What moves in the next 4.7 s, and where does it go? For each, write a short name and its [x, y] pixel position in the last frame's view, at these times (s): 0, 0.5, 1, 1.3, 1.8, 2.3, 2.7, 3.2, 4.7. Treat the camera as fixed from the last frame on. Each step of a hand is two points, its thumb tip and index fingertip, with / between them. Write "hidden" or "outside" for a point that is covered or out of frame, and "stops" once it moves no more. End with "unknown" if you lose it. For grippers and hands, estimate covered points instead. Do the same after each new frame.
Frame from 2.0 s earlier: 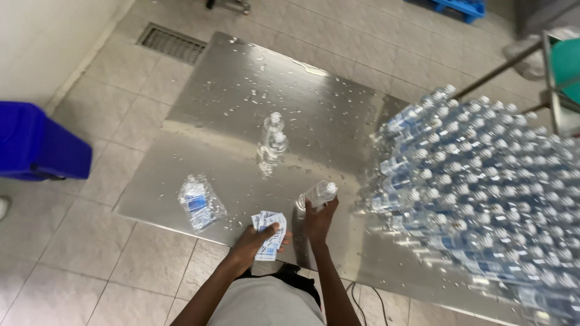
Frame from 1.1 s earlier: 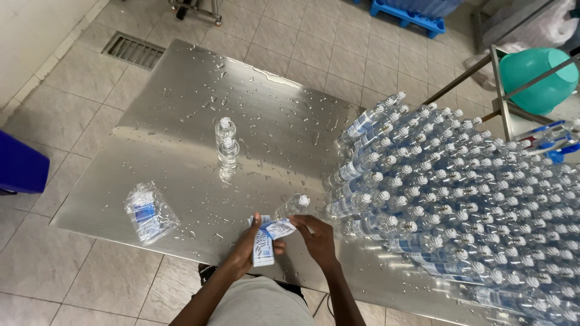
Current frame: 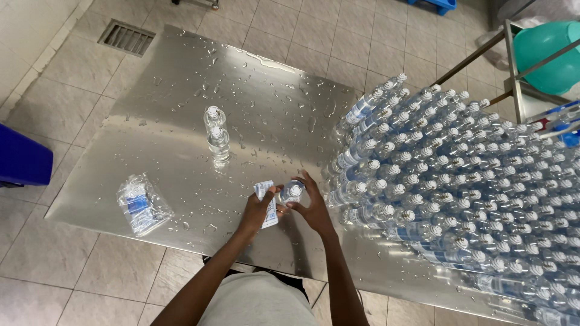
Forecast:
clear water bottle with white cap: [290, 193] [285, 198] [286, 197] [287, 198] [349, 212] hidden hidden hidden hidden
clear water bottle with white cap: [218, 143] [218, 143] [218, 143] [218, 143] [218, 143] [217, 145] [255, 189] [271, 202] [279, 200]
stack of blue and white labels: [266, 203] [225, 233] [216, 237] [223, 237] [261, 242] [190, 254] [200, 238] [249, 234] [229, 232]
left hand: [274, 192]/[281, 194] [227, 220]/[237, 221] [216, 224]/[228, 225] [226, 224]/[237, 226] [267, 237]/[276, 235] [197, 243]/[204, 242] [211, 233]/[217, 230] [261, 238]/[264, 234] [235, 217]/[243, 221]
right hand: [287, 209]/[305, 177] [278, 212]/[300, 182] [275, 213]/[298, 187] [281, 208]/[305, 187] [339, 215]/[376, 217] [206, 159]/[230, 136] [242, 195]/[269, 184] [259, 241]/[258, 231] [282, 215]/[291, 182]

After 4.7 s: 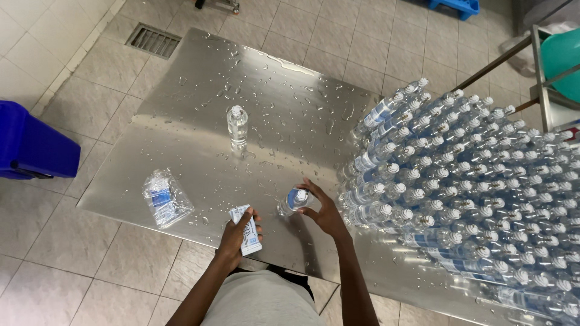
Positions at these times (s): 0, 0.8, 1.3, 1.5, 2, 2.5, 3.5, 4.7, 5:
clear water bottle with white cap: [295, 200] [294, 202] [296, 204] [323, 229] [395, 236] stops
clear water bottle with white cap: [237, 124] [237, 124] [237, 124] [237, 124] [237, 124] [237, 126] [324, 213] [335, 212] [333, 212]
stack of blue and white labels: [246, 229] [231, 232] [237, 231] [253, 231] [235, 233] [185, 234] [283, 242] [313, 213] [311, 213]
left hand: [252, 215]/[259, 219] [237, 216]/[245, 221] [245, 217]/[251, 222] [260, 217]/[264, 223] [237, 226]/[249, 222] [192, 225]/[205, 225] [297, 255]/[299, 242] [333, 219]/[323, 212] [324, 215]/[321, 212]
right hand: [298, 216]/[308, 184] [283, 218]/[299, 196] [288, 214]/[315, 196] [316, 234]/[342, 224] [371, 233]/[399, 243] [225, 133]/[247, 115] [291, 252]/[291, 243] [342, 224]/[350, 204] [332, 229]/[348, 196]

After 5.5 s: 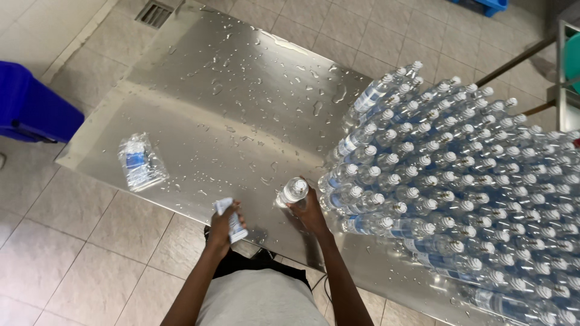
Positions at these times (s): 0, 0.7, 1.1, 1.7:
stack of blue and white labels: [231, 219] [186, 234] [169, 217] [180, 212]
left hand: [238, 209]/[242, 207] [184, 225]/[194, 218] [166, 212]/[190, 202] [128, 151]/[127, 138]
right hand: [285, 208]/[303, 183] [277, 218]/[311, 199] [169, 227]/[173, 216] [174, 217]/[177, 208]

